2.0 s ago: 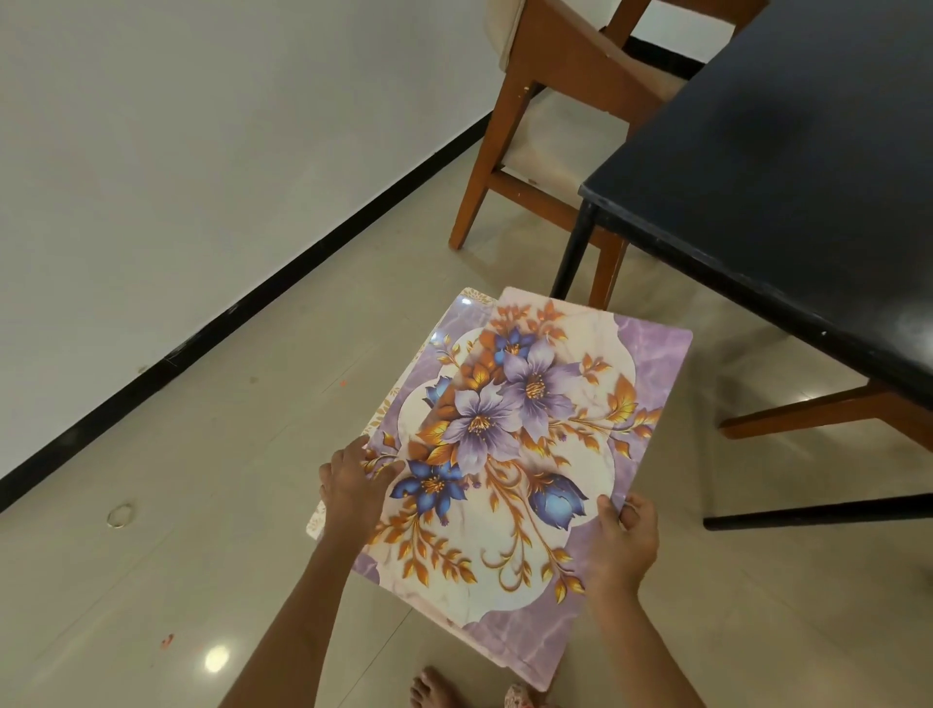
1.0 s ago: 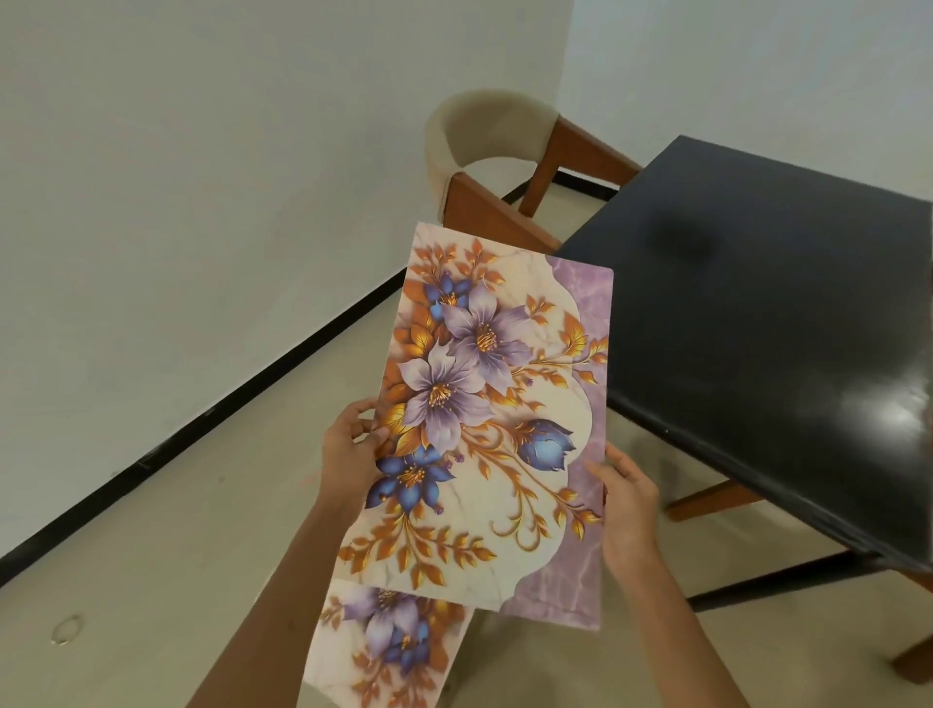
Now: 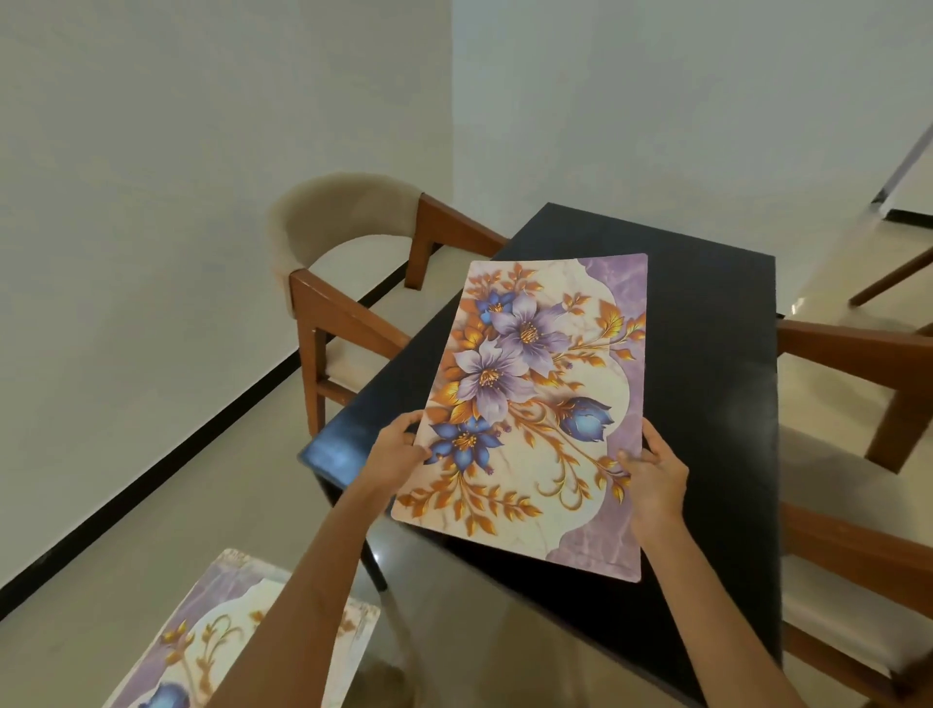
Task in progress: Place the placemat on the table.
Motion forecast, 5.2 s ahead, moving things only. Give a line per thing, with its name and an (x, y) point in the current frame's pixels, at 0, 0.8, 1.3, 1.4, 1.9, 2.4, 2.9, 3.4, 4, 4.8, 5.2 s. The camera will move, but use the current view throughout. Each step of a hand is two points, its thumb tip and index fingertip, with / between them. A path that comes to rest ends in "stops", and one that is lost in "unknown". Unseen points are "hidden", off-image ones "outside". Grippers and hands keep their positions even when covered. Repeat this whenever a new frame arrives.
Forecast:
purple floral placemat: (532, 397) (569, 312) (586, 275) (581, 272) (575, 281) (571, 273) (572, 275) (573, 275) (573, 276) (571, 273) (561, 262)
left hand: (428, 444)/(430, 420) (507, 295)/(506, 292) (503, 267)/(502, 265) (503, 259)/(504, 259) (501, 268)/(496, 269) (495, 272)/(490, 272) (496, 272)/(493, 272) (497, 273)/(494, 274) (497, 274)/(493, 275) (499, 271)/(488, 268) (485, 292)/(480, 283)
right hand: (623, 450)/(640, 423) (638, 355)/(638, 346) (621, 305)/(632, 300) (616, 295)/(626, 291) (606, 296)/(617, 293) (607, 290)/(615, 290) (607, 296)/(609, 298) (610, 299)/(611, 300) (609, 298)/(611, 301) (607, 287)/(611, 291) (582, 295)/(582, 299)

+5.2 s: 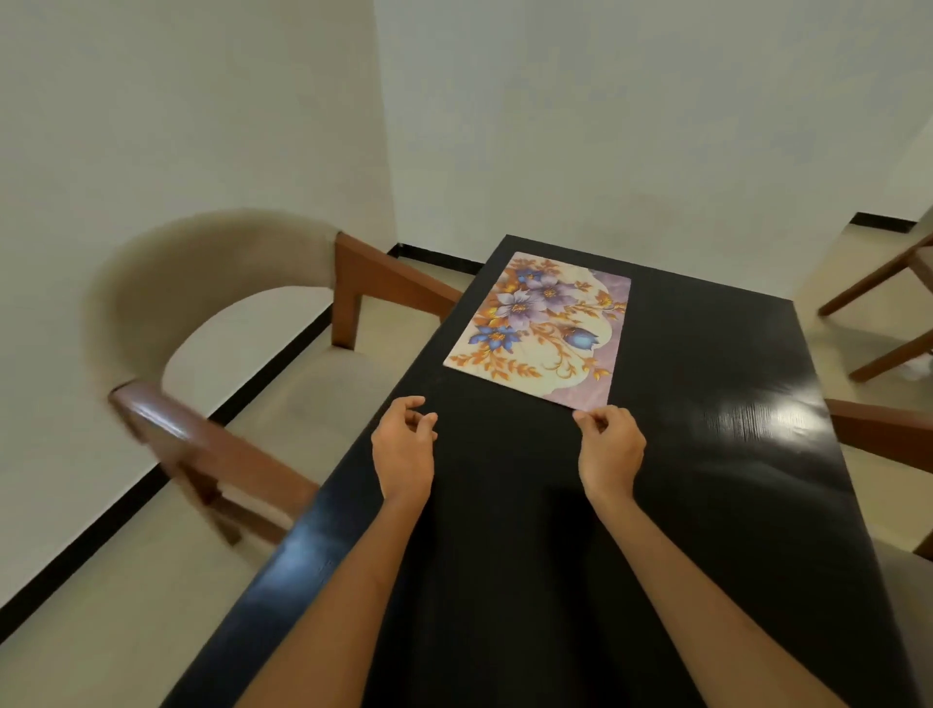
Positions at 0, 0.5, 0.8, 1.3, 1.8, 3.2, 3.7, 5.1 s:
purple floral placemat: hidden outside outside outside outside outside (455, 641) (451, 570)
left hand: (429, 415)/(422, 399) outside/(199, 690) outside outside outside outside outside/(253, 692) (295, 598)/(295, 599)
right hand: (581, 412)/(582, 420) (369, 656)/(362, 660) outside outside outside outside (578, 661)/(566, 655) (561, 608)/(565, 610)

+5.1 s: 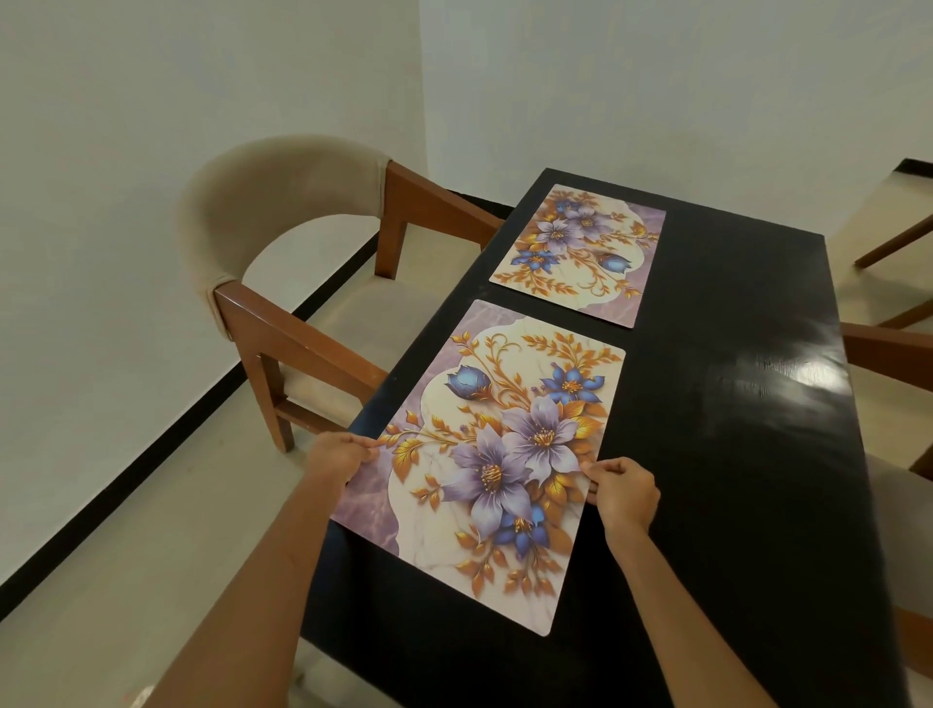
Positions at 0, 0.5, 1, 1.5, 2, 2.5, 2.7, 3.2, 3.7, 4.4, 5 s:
left hand: (377, 449)/(376, 451) (376, 441)/(369, 444) (371, 442)/(369, 445) (373, 445)/(368, 448) (374, 446)/(365, 447) (318, 501)/(305, 492) (241, 592)/(225, 574) outside outside outside outside
right hand: (590, 465)/(594, 466) (587, 461)/(593, 465) (582, 464)/(589, 469) (581, 463)/(591, 474) (581, 465)/(591, 473) (549, 488)/(549, 503) (453, 549)/(453, 575) outside outside outside outside

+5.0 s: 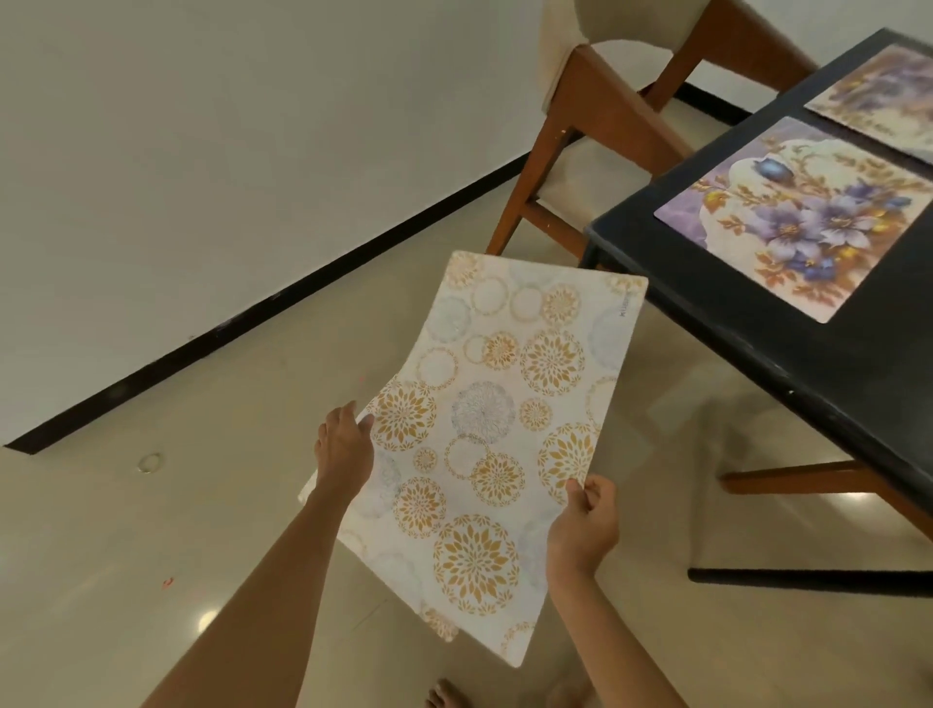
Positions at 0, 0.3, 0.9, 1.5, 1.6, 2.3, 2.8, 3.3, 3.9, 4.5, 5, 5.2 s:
white placemat with gold circles: (488, 435) (582, 361) (873, 270) outside outside outside outside outside outside stops
left hand: (365, 415)/(353, 404) (442, 352)/(443, 346) (770, 252)/(773, 232) (912, 194)/(910, 178) outside/(927, 165) outside outside outside stops
right hand: (579, 487)/(575, 493) (700, 420)/(703, 423) outside outside outside outside outside outside outside outside stops

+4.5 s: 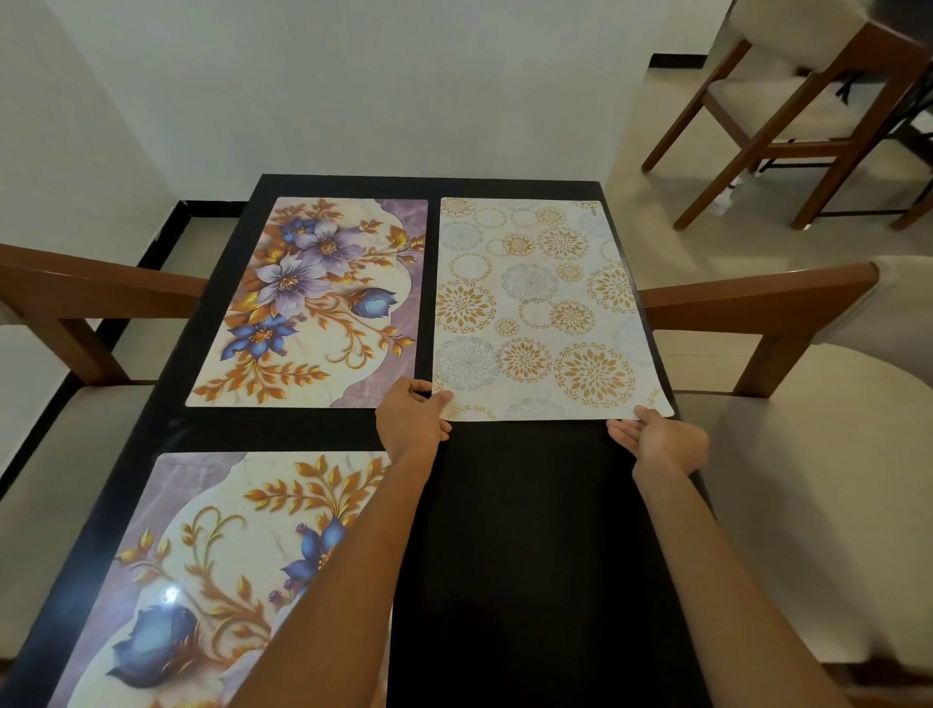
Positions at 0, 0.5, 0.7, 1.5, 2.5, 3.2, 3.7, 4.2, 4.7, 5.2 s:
left hand: (444, 388)/(431, 387) (445, 385)/(432, 385) (445, 386)/(430, 391) (419, 469)/(412, 489) unknown
right hand: (638, 408)/(636, 417) (637, 407)/(634, 417) (636, 405)/(633, 418) (607, 470)/(612, 483) outside outside outside outside outside outside

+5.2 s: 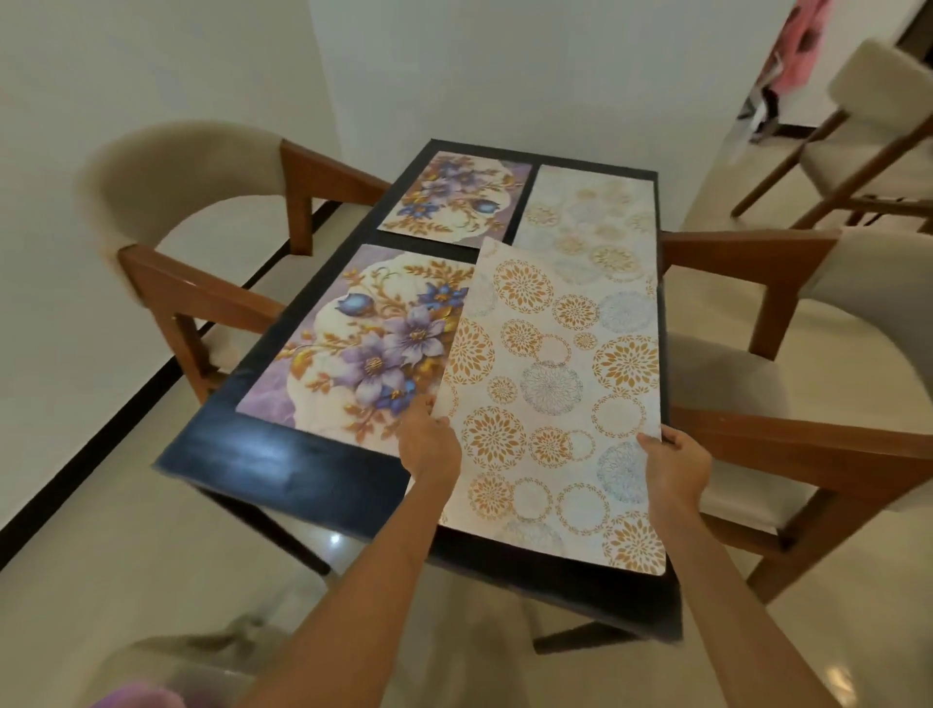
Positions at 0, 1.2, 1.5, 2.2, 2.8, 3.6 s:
white placemat with gold circles: (551, 391) (565, 380) (568, 379) stops
left hand: (434, 421)/(431, 402) (457, 408)/(457, 396) (455, 404)/(459, 398) (462, 405)/(453, 408) stops
right hand: (640, 436)/(648, 427) (657, 468)/(665, 464) (659, 464)/(673, 458) (653, 455)/(659, 451) (644, 455)/(656, 454) (656, 455)/(694, 483)

